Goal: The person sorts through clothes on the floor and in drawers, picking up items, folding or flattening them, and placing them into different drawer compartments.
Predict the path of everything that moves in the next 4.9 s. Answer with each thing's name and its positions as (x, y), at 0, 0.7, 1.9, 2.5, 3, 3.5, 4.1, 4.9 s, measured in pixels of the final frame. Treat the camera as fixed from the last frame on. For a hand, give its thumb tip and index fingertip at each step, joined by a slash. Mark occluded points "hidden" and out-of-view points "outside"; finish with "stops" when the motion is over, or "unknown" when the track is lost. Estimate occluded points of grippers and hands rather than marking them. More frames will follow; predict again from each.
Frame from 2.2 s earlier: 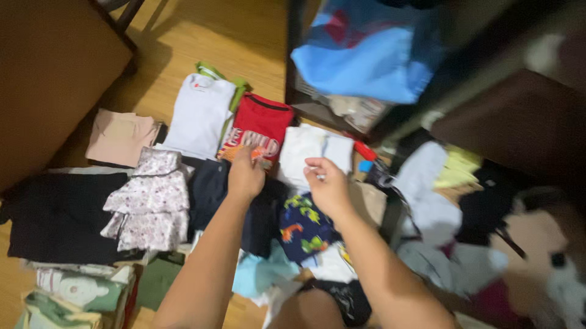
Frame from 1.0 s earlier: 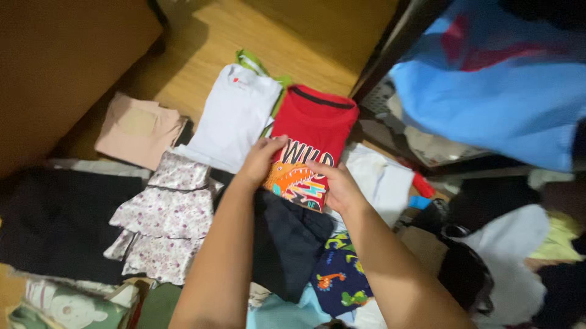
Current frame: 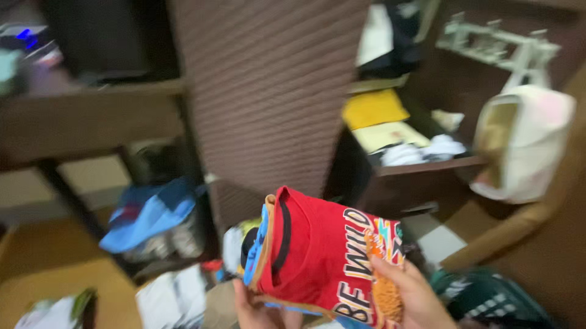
stack of folded shirts with red BE WILD shirt on top: (325, 260) (401, 97) (375, 108) (375, 115) (371, 100) hidden hidden hidden
stack of folded white and green shirts: (50, 313) (50, 313) (50, 313) (50, 313) (50, 313) (50, 313) (50, 313) (83, 327)
left hand: (247, 274)/(267, 243) (372, 99)/(360, 104) (379, 125)/(351, 106) (382, 127)/(358, 116) (356, 126)/(347, 109) (335, 204)/(326, 179) outside outside
right hand: (375, 255)/(360, 244) (418, 90)/(428, 79) (381, 110)/(379, 105) (369, 117)/(372, 108) (387, 148)/(382, 132) (294, 172)/(289, 163) (103, 302)/(102, 307) (130, 298)/(130, 300)

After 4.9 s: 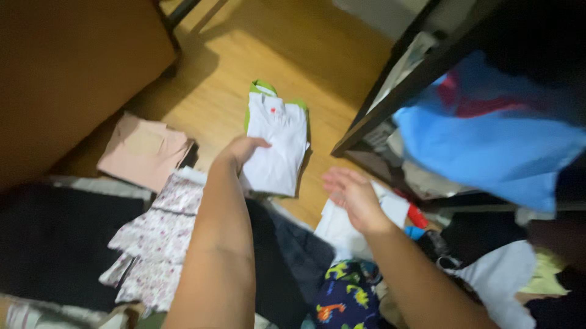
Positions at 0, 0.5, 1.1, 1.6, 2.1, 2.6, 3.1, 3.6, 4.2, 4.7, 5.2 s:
stack of folded white and green shirts: (275, 144) (346, 192) outside outside hidden hidden outside hidden hidden hidden hidden
left hand: (268, 146)/(269, 144) (337, 205)/(337, 186) outside outside unknown
right hand: (337, 176)/(330, 172) (398, 225)/(397, 208) outside outside unknown

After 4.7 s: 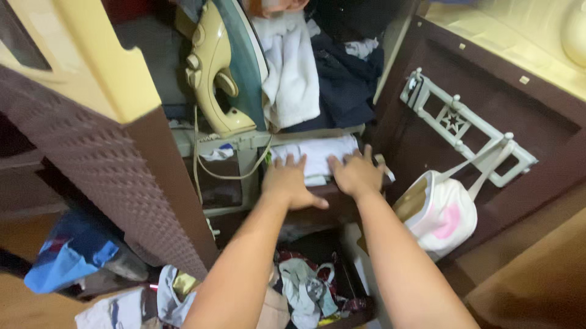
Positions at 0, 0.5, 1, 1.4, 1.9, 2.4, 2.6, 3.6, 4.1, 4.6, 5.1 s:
stack of folded white and green shirts: (316, 154) (332, 149) (314, 132) stops
small brown plastic drawer: (328, 199) (320, 181) (315, 169) (310, 170) (266, 203) stops
left hand: (324, 206)/(301, 151) (317, 185)/(306, 134) (321, 159)/(301, 139) (316, 151)/(299, 124) (196, 328)/(206, 309) outside outside outside outside outside outside
right hand: (332, 162)/(345, 159) (328, 153)/(332, 158) (317, 140)/(325, 135) (327, 137)/(356, 124) (307, 314)/(305, 291) outside outside outside outside outside outside

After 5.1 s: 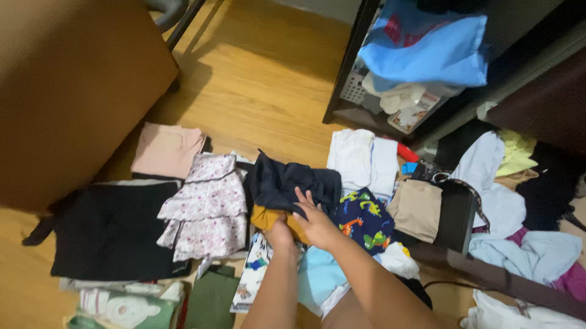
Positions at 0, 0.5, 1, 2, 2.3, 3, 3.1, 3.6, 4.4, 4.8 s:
stack of folded shorts with navy pair on top: (293, 192) (334, 167) outside hidden hidden hidden hidden outside outside outside
left hand: (279, 210)/(277, 208) (320, 177)/(315, 167) outside unknown
right hand: (295, 217)/(291, 204) (346, 176)/(339, 163) outside unknown

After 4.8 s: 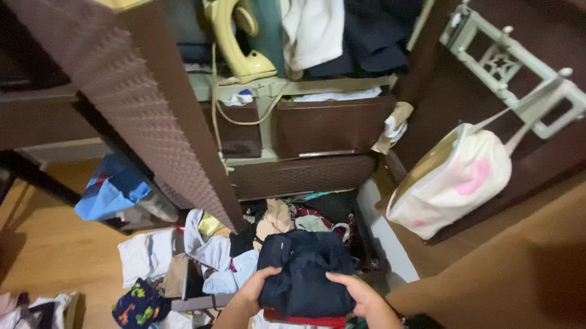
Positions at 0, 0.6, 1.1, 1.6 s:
stack of folded shorts with navy pair on top: (307, 274) (263, 298) outside (248, 327)
left hand: (280, 268)/(287, 273) (235, 299)/(245, 302) outside outside
right hand: (330, 273)/(321, 279) (285, 290)/(282, 289) (260, 328)/outside outside/(272, 310)

